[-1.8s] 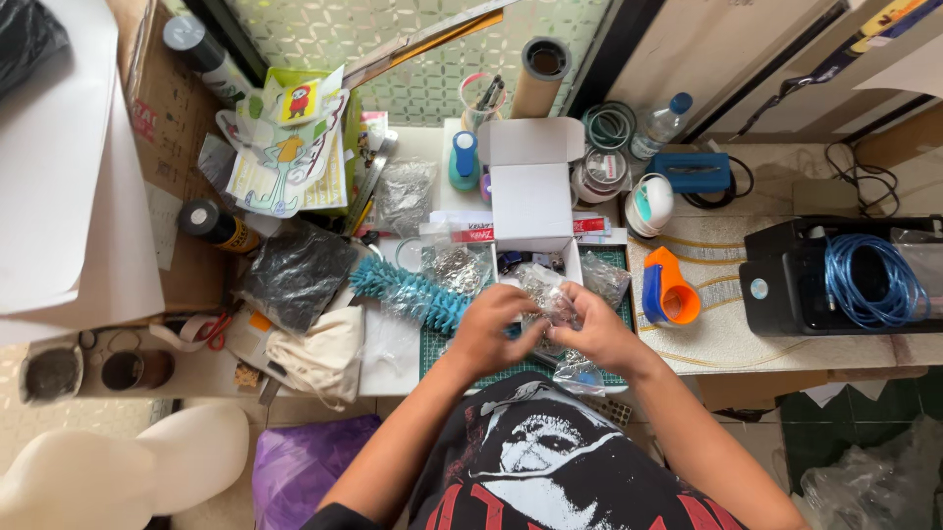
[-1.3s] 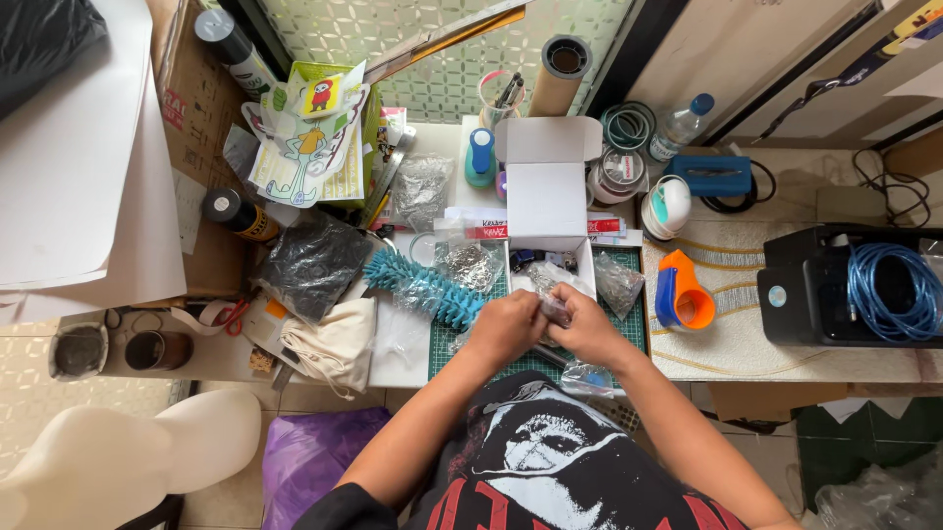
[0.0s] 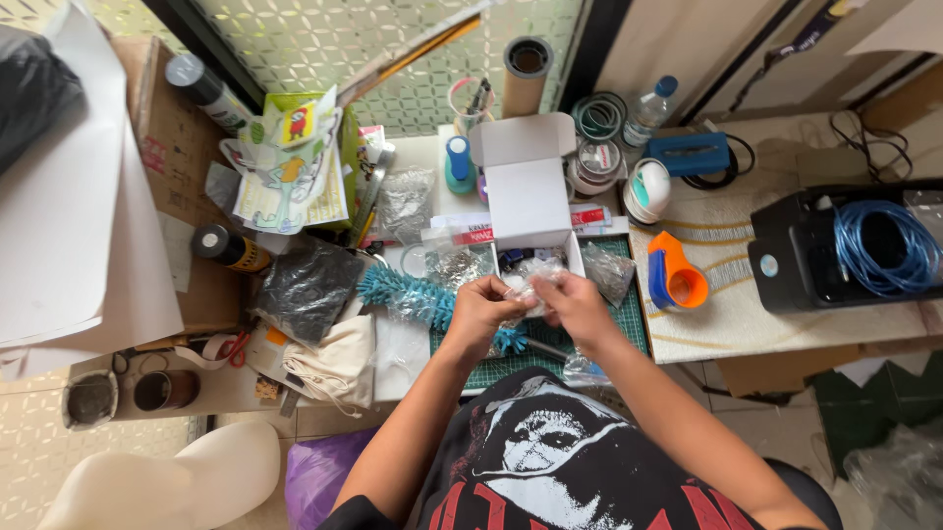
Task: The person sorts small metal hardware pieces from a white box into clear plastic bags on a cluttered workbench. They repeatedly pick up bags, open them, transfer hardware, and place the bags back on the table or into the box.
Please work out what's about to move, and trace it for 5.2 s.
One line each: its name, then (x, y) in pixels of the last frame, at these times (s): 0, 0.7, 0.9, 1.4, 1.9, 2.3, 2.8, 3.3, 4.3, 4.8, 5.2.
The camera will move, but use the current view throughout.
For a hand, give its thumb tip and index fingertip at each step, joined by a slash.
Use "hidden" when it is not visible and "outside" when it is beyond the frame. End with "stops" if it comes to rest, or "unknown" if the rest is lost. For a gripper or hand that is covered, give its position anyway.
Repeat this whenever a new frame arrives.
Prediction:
small clear bag of metal pieces: (530, 291) (518, 299) (520, 316) (538, 304) (535, 341) (568, 331) (580, 321) hidden hidden hidden hidden
clear zip bag of metal hardware: (585, 370) (585, 370) (585, 370) (585, 370) (593, 350) (607, 327) (605, 319) (625, 299) (624, 312) (635, 309) (625, 320)
left hand: (532, 297)/(513, 300) (519, 314)/(498, 294) (512, 312)/(512, 298) (496, 282)/(532, 287) (521, 318)/(543, 330) (570, 349)/(570, 326) (587, 322)/(582, 320) (612, 308)/(604, 282) (621, 299)/(611, 304) (613, 317)/(597, 308) (619, 325)/(609, 314)
right hand: (543, 278)/(543, 290) (528, 297)/(525, 291) (523, 315)/(529, 302) (559, 309)/(555, 288) (597, 379)/(593, 374) (620, 319)/(620, 319) (613, 333)/(605, 329) (625, 308)/(616, 283) (622, 296)/(623, 280) (617, 322)/(617, 288) (612, 305)/(606, 293)

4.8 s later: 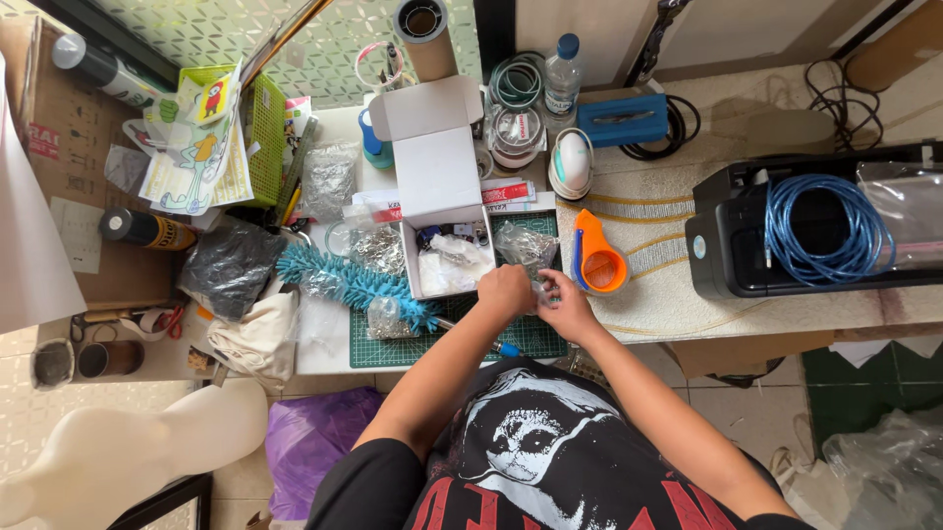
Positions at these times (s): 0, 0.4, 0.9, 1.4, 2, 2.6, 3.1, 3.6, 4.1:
clear zip bag of metal hardware: (541, 293) (529, 305) (522, 304) (532, 303) (535, 274) (538, 285) (544, 271) stops
left hand: (530, 299)/(519, 288) (532, 308)/(529, 295) (527, 287)/(535, 285) (543, 263)/(511, 296) (519, 280)/(519, 274) (531, 280)/(530, 276) (536, 281)/(535, 275) (536, 279)/(531, 277) (539, 269)/(545, 264)
right hand: (530, 304)/(533, 269) (528, 287)/(525, 274) (532, 284)/(539, 275) (536, 315)/(519, 272) (534, 290)/(535, 257) (545, 284)/(547, 277) (546, 269)/(555, 251) stops

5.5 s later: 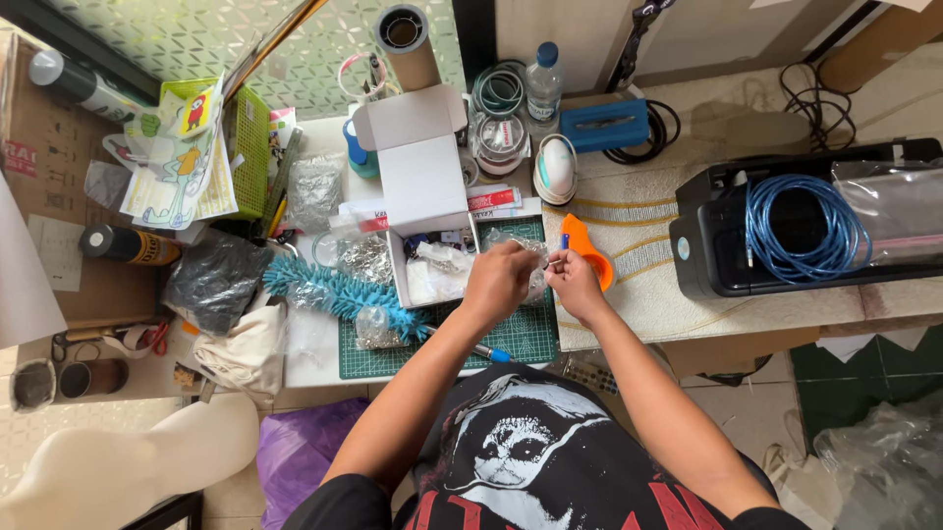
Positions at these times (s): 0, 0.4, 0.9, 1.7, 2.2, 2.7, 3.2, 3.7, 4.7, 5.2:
clear zip bag of metal hardware: (536, 280) (533, 277) (531, 279) (529, 275) (533, 273) (530, 277) (535, 277) (526, 281) (524, 287) (516, 300)
left hand: (529, 265)/(537, 260) (530, 258)/(532, 250) (523, 264)/(515, 247) (535, 259)/(526, 250) (526, 252)/(528, 246) (530, 251)/(535, 242) (525, 260)/(524, 260) (507, 269)/(510, 262) (501, 290)/(513, 282) (495, 308)/(499, 308)
right hand: (538, 268)/(541, 252) (543, 271)/(537, 263) (539, 278)/(545, 275) (533, 267)/(533, 245) (540, 259)/(534, 250) (532, 259)/(527, 249) (540, 266)/(541, 272) (542, 273)/(543, 275) (547, 290)/(540, 289) (544, 303)/(540, 302)

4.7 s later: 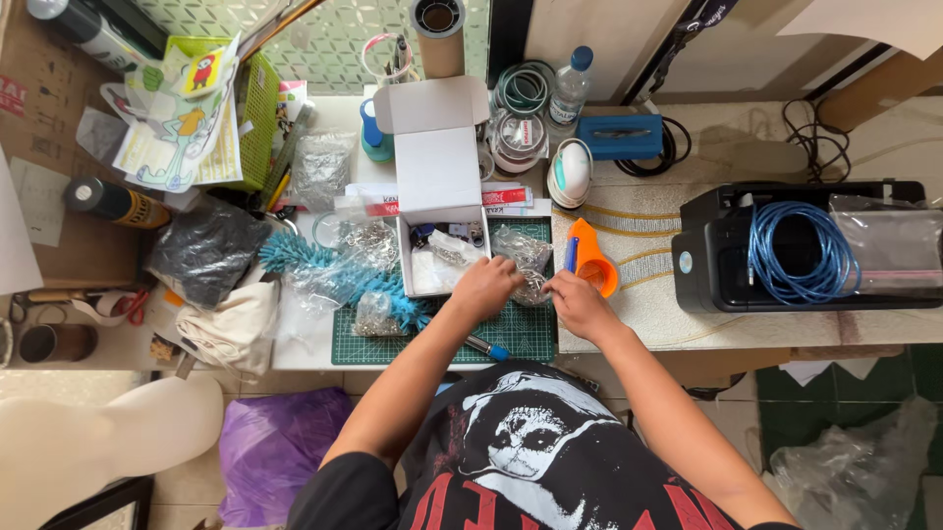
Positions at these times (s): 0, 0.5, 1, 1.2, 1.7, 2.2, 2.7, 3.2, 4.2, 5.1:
clear zip bag of metal hardware: (532, 287) (523, 298) (515, 304) (514, 306) (478, 303) (459, 307) (476, 306) stops
large clear bag of silver rings: (370, 244) (370, 244) (370, 244) (370, 244) (370, 244) (370, 244) (319, 239) (410, 275) (432, 330) (443, 281)
left hand: (504, 289)/(517, 281) (497, 306)/(500, 307) (482, 309)/(489, 311) (479, 316)/(486, 319) (433, 299)/(440, 284) (339, 209)/(319, 176) (331, 220)/(331, 214) (271, 279)/(312, 180) (431, 334)/(451, 328) (415, 314)/(429, 265)
right hand: (551, 293)/(543, 291) (547, 305)/(543, 304) (548, 308)/(539, 302) (535, 312)/(534, 306) (503, 303)/(501, 298) (454, 315)/(455, 296) (399, 281)/(413, 261) (386, 285)/(389, 260) (473, 308)/(478, 291) (528, 275)/(522, 268)

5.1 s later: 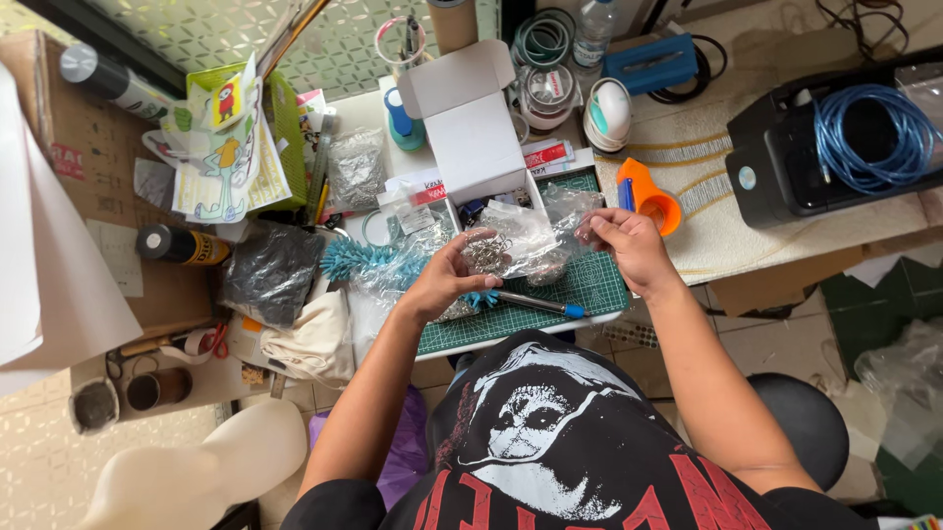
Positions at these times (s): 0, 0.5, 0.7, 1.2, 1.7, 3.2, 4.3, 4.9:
large clear bag of silver rings: (508, 247) (527, 263) (546, 266) (624, 222) (526, 267) (504, 254) (475, 314) (492, 314)
left hand: (494, 283)/(493, 233) (507, 286)/(508, 254) (509, 286)/(518, 260) (530, 272)/(540, 272) (535, 242)/(533, 231) (479, 234)/(487, 248) (467, 312)/(467, 322) (480, 310)/(479, 302)
right hand: (594, 221)/(585, 217) (624, 220)/(630, 219) (653, 207)/(660, 210) (647, 218)/(655, 212) (563, 249)/(574, 241) (534, 193)/(527, 171) (474, 327)/(479, 329) (498, 319)/(501, 318)

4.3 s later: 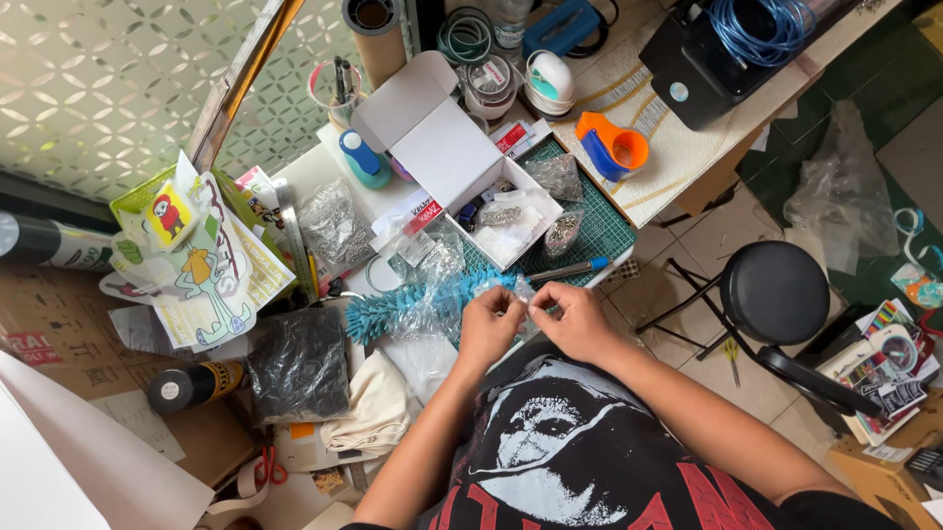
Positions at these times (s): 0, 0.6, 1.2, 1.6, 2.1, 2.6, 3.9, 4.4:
large clear bag of silver rings: (523, 300) (540, 292) (542, 269) (556, 259) (569, 289) (559, 243) (529, 234) (536, 232)
left hand: (519, 301)/(520, 311) (530, 293)/(524, 287) (535, 272)/(534, 267) (555, 265)/(539, 252) (566, 302)/(550, 274) (518, 242)/(548, 234) (486, 223)/(485, 230) (507, 213)/(500, 225)
right hand: (533, 310)/(537, 310) (551, 292)/(557, 289) (553, 264)/(546, 260) (572, 263)/(569, 262) (590, 292)/(587, 292) (603, 236)/(582, 242) (564, 228)/(557, 218) (565, 227)/(556, 220)

